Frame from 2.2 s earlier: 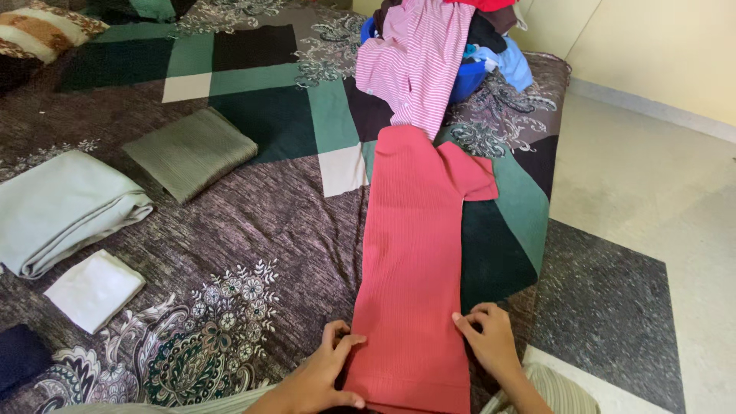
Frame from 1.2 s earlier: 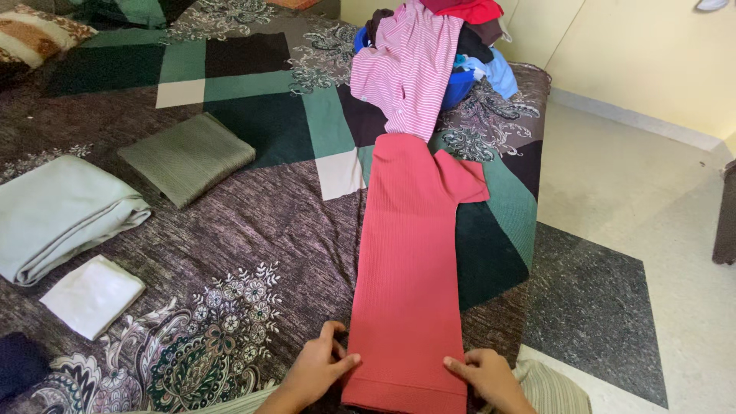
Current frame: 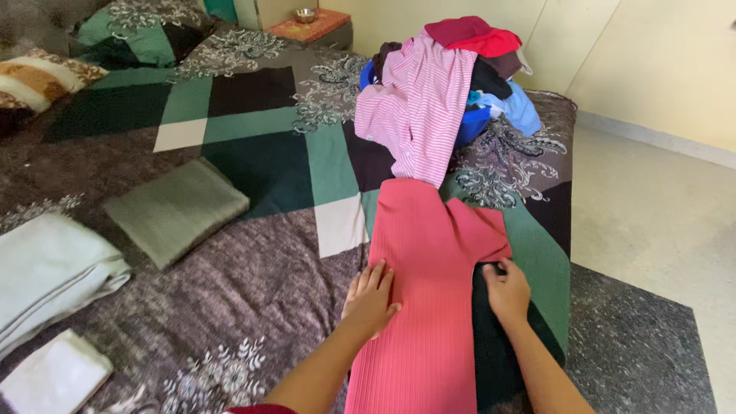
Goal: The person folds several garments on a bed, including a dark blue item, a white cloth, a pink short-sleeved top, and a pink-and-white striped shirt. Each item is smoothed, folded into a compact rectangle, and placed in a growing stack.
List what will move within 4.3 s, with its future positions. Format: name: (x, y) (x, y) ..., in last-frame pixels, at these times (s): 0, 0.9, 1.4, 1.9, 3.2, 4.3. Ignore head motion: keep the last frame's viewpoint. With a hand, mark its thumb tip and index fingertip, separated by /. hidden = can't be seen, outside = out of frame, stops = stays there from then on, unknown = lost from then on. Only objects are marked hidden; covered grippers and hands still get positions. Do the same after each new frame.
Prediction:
coral pink ribbed top: (423, 305) (432, 288) (430, 289) (427, 290) (415, 288) (416, 289)
left hand: (400, 306)/(388, 267) (417, 299)/(424, 231) (413, 301)/(422, 234) (416, 301)/(423, 234) (414, 286)/(409, 224) (391, 234)/(393, 221)
right hand: (486, 269)/(501, 260) (491, 223)/(503, 211) (446, 252)/(458, 226) (489, 251)/(517, 248) (469, 240)/(473, 230) (444, 243)/(446, 223)

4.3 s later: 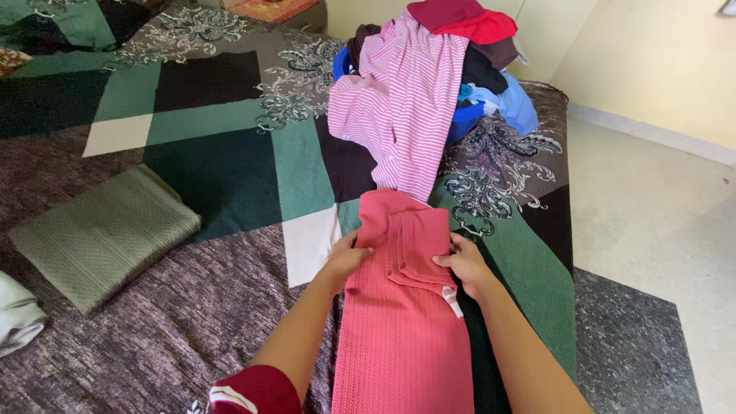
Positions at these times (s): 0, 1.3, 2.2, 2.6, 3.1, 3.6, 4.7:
coral pink ribbed top: (403, 310) (397, 373) (395, 382) (392, 377) (394, 369) (400, 380) (401, 367)
left hand: (373, 250)/(376, 233) (352, 382)/(340, 385) (344, 389)/(339, 386) (344, 297)/(345, 316) (349, 299)/(343, 287) (347, 367)/(334, 332) (358, 285)/(353, 286)
right hand: (433, 258)/(435, 233) (457, 356)/(455, 366) (453, 367)/(458, 382) (450, 305)/(448, 332) (444, 307)/(452, 304) (453, 359)/(469, 346) (449, 295)/(464, 293)

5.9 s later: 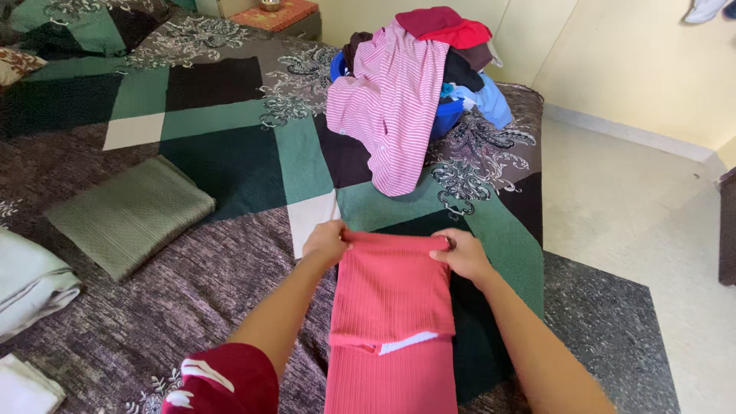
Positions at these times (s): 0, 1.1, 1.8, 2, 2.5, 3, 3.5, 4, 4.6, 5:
coral pink ribbed top: (392, 316) (389, 379) (386, 385) (384, 383) (387, 385) (383, 383) (383, 383) (383, 382) (386, 381) (386, 396)
left hand: (351, 245)/(347, 236) outside/(333, 388) outside/(326, 410) (314, 382)/(314, 369) (326, 380)/(322, 368) (329, 346)/(327, 349) (344, 322)/(336, 307) (338, 365)/(326, 339) (330, 407)/(315, 395) (369, 380)/(379, 338)
right hand: (433, 253)/(434, 238) outside/(454, 392) outside (449, 403)/(462, 396) (431, 411)/(452, 396) (442, 371)/(446, 374) (435, 343)/(434, 341) (438, 391)/(450, 394) outside (403, 381)/(413, 345)

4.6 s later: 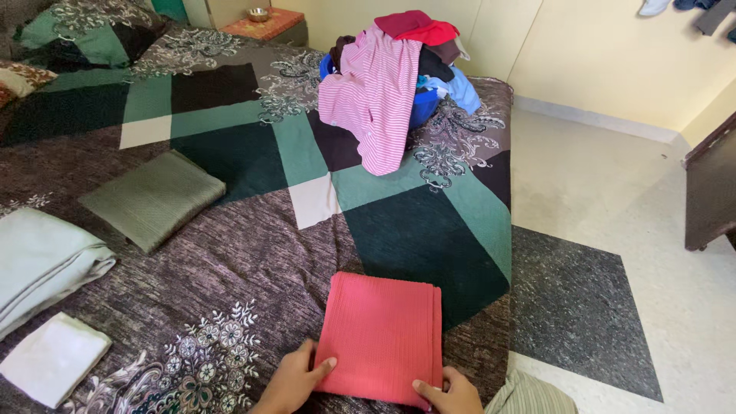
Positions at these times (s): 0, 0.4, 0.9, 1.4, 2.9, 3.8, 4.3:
coral pink ribbed top: (381, 337) (380, 339) (376, 339) (376, 341) (380, 338) (378, 346) (378, 355)
left hand: (332, 355)/(319, 349) (365, 328)/(372, 292) (377, 315)/(373, 286) (369, 320)/(353, 286) (340, 339)/(310, 325) (342, 344)/(336, 341) (342, 356)/(340, 346)
right hand: (417, 376)/(434, 374) (394, 326)/(401, 295) (379, 316)/(388, 289) (383, 319)/(405, 288) (454, 337)/(440, 348) (430, 325)/(417, 350) (416, 345)/(413, 351)

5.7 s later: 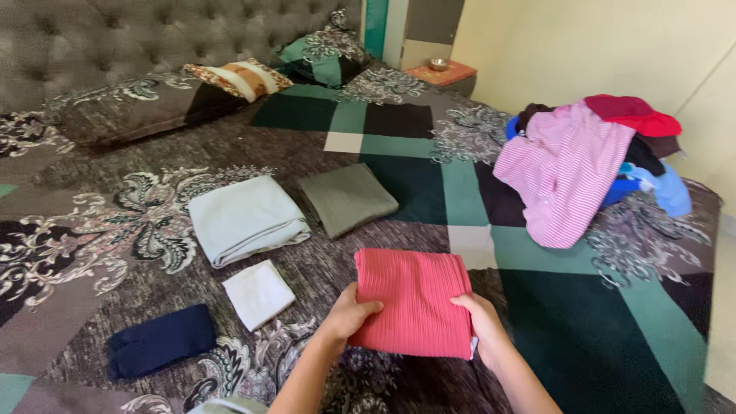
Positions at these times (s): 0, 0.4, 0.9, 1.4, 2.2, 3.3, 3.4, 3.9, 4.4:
coral pink ribbed top: (413, 302) (380, 252) (353, 198) (339, 197) (343, 201) stops
left hand: (380, 304)/(375, 288) (352, 258)/(349, 246) (331, 208)/(323, 202) (332, 215)/(306, 207) (368, 285)/(348, 262) (447, 373)/(430, 336) (450, 377)/(433, 339) (467, 383)/(448, 344) (489, 376)/(471, 339)
right hand: (457, 298)/(447, 295) (420, 248)/(415, 248) (384, 190)/(381, 188) (378, 197)/(385, 183) (408, 276)/(422, 256) (485, 401)/(492, 365) (489, 408)/(498, 372) outside/(514, 384) outside/(540, 380)

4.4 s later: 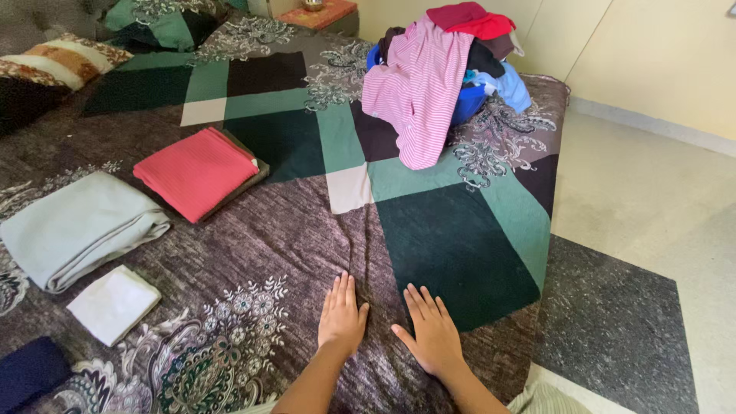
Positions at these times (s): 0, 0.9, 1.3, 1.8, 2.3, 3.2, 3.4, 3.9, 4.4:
pink-and-white striped shirt: (421, 90) (421, 90) (421, 90) (420, 101) (436, 105) (412, 182) (399, 216) (389, 251) (352, 181)
bright red garment: (489, 25) (489, 25) (489, 25) (489, 25) (489, 25) (467, 75) (452, 124) (429, 159) (429, 159)
left hand: (367, 303)/(348, 275) (379, 271)/(375, 208) (375, 274)/(383, 217) (376, 274)/(385, 216) (376, 267)/(374, 209) (413, 207)/(407, 186) (384, 237)/(396, 229) (357, 299)/(358, 300) (284, 183)/(300, 167)
right hand: (395, 327)/(409, 291) (433, 234)/(446, 202) (427, 171)/(436, 162) (440, 170)/(440, 163) (473, 172)/(473, 166) (418, 301)/(417, 299) (449, 271)/(442, 263) (429, 251)/(420, 242) (455, 131)/(448, 112)

